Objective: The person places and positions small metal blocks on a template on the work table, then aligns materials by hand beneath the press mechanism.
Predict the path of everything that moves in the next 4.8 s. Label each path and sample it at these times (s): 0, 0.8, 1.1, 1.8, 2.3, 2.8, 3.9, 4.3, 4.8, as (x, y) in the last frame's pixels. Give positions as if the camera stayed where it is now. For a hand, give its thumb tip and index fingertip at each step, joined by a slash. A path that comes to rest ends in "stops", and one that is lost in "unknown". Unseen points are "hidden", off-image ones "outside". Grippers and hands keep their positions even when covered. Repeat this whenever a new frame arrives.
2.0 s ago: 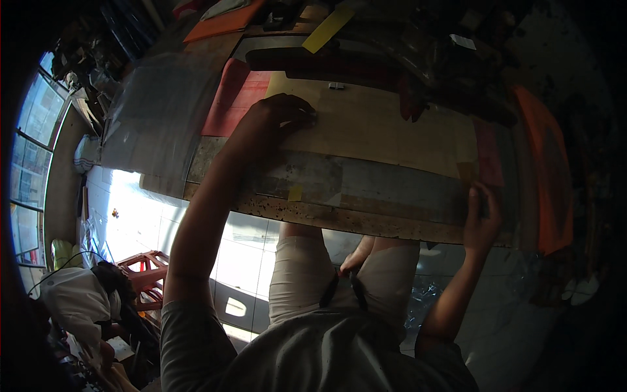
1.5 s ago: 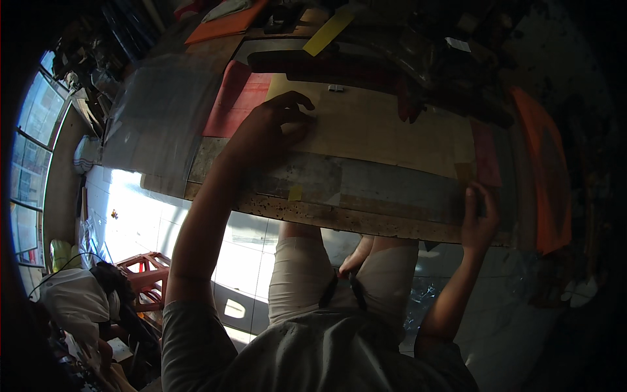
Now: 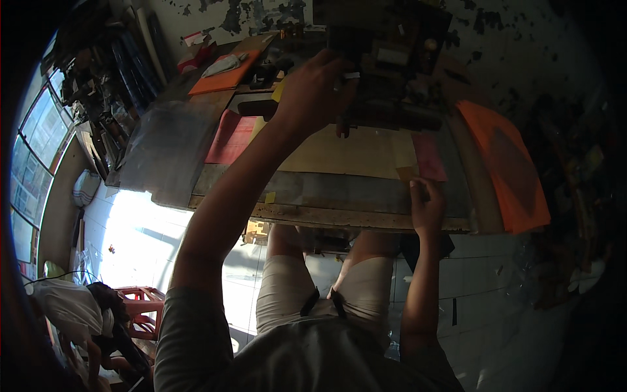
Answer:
small metal block: (352, 75) (266, 190) (267, 191) (270, 198) (273, 203) (277, 206) (307, 243) (268, 212) hidden
left hand: (355, 84)/(350, 72) (260, 188)/(267, 181) (265, 193)/(267, 184) (265, 207)/(264, 196) (266, 208)/(264, 197) (269, 210)/(266, 200) (292, 249)/(288, 237) (258, 212)/(259, 204) (271, 195)/(269, 196)
right hand: (414, 183)/(416, 181) (411, 184)/(413, 181) (415, 185)/(417, 182) (417, 186)/(418, 183) (416, 184)/(418, 181) (414, 192)/(418, 185) (371, 234)/(370, 233) (463, 288)/(463, 278) (446, 258)/(446, 248)

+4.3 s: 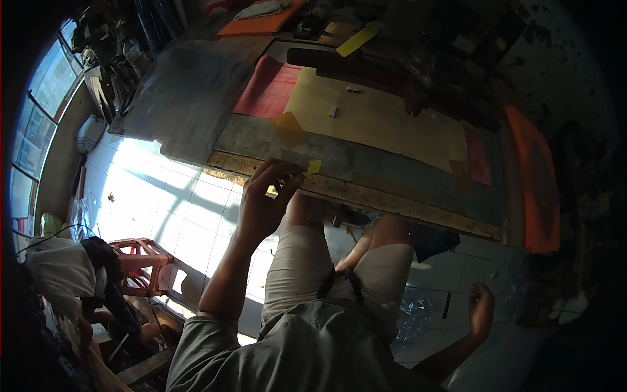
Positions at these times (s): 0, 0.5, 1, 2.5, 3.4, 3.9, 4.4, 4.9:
left hand: (297, 182)/(300, 173) (312, 162)/(309, 162) (312, 162)/(312, 154) (310, 175)/(314, 163) (312, 173)/(313, 166) (322, 179)/(328, 153) (324, 179)/(331, 160) (317, 179)/(329, 162)
right hand: (476, 292)/(478, 282) (473, 261)/(475, 252) (473, 242)/(473, 235) (471, 220)/(471, 209) (470, 219)/(470, 208) (466, 219)/(469, 203) (459, 220)/(464, 203) (456, 227)/(464, 206)

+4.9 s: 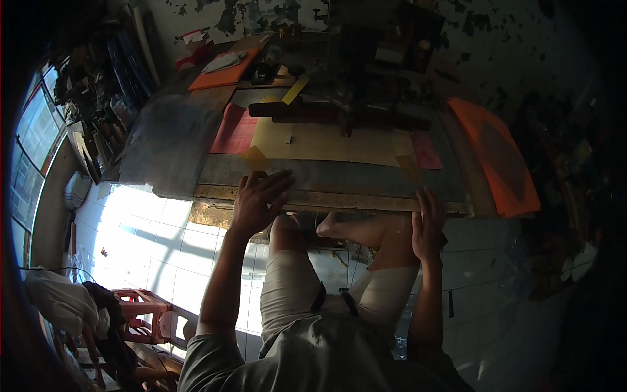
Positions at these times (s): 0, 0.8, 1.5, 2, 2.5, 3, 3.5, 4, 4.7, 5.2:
left hand: (285, 196)/(292, 180) (280, 218)/(273, 195) (279, 219)/(259, 206) stops
right hand: (416, 211)/(421, 192) (420, 218)/(424, 199) (418, 222)/(426, 203) (418, 222)/(427, 203) (418, 222)/(427, 204) (417, 222)/(426, 204) (417, 220)/(426, 203) (423, 217)/(429, 202) (386, 145)/(396, 134) (388, 144)/(394, 131)

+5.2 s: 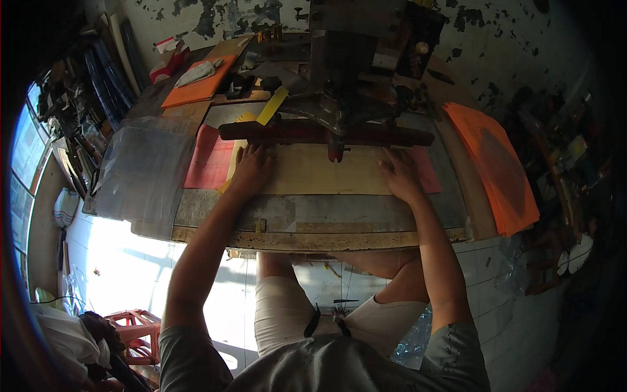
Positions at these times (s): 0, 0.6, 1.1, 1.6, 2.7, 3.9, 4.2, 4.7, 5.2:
left hand: (272, 158)/(269, 144) (271, 156)/(273, 151) (274, 160)/(275, 151) (279, 165)/(279, 154) (295, 171)/(288, 161) (326, 190)/(326, 154) (329, 196)/(325, 162) (312, 184)/(300, 163) (312, 186)/(300, 159)
right hand: (381, 163)/(387, 147) (384, 165)/(386, 152) (384, 164)/(383, 154) (385, 166)/(385, 158) (370, 175)/(370, 161) (346, 183)/(345, 154) (347, 191)/(345, 163) (348, 194)/(347, 164) unknown

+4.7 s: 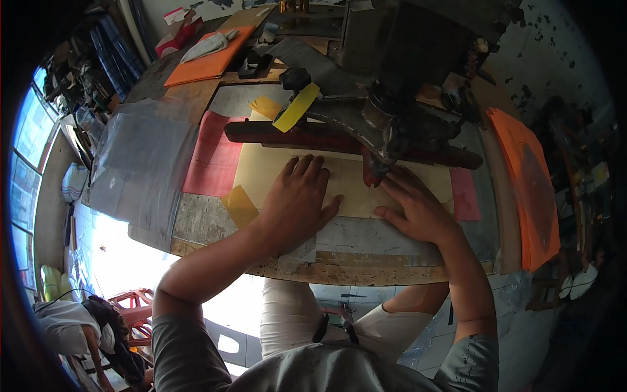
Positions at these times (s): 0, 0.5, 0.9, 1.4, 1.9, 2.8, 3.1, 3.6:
left hand: (338, 199)/(324, 170) (338, 201)/(325, 165) (335, 197)/(316, 163) (321, 187)/(302, 168) (345, 206)/(327, 163) (334, 202)/(308, 160) (332, 201)/(304, 159) (339, 230)/(323, 188)

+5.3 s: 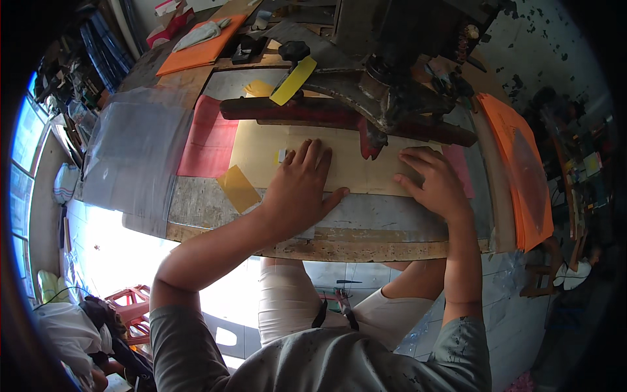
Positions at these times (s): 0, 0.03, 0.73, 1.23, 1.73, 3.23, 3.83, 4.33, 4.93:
left hand: (342, 190)/(325, 150) (343, 190)/(325, 150) (342, 195)/(328, 154) (342, 194)/(329, 154) (341, 194)/(329, 157) (340, 196)/(326, 166) stops
right hand: (398, 178)/(405, 157) (398, 178)/(405, 157) (422, 167)/(425, 168) (421, 168)/(423, 168) stops

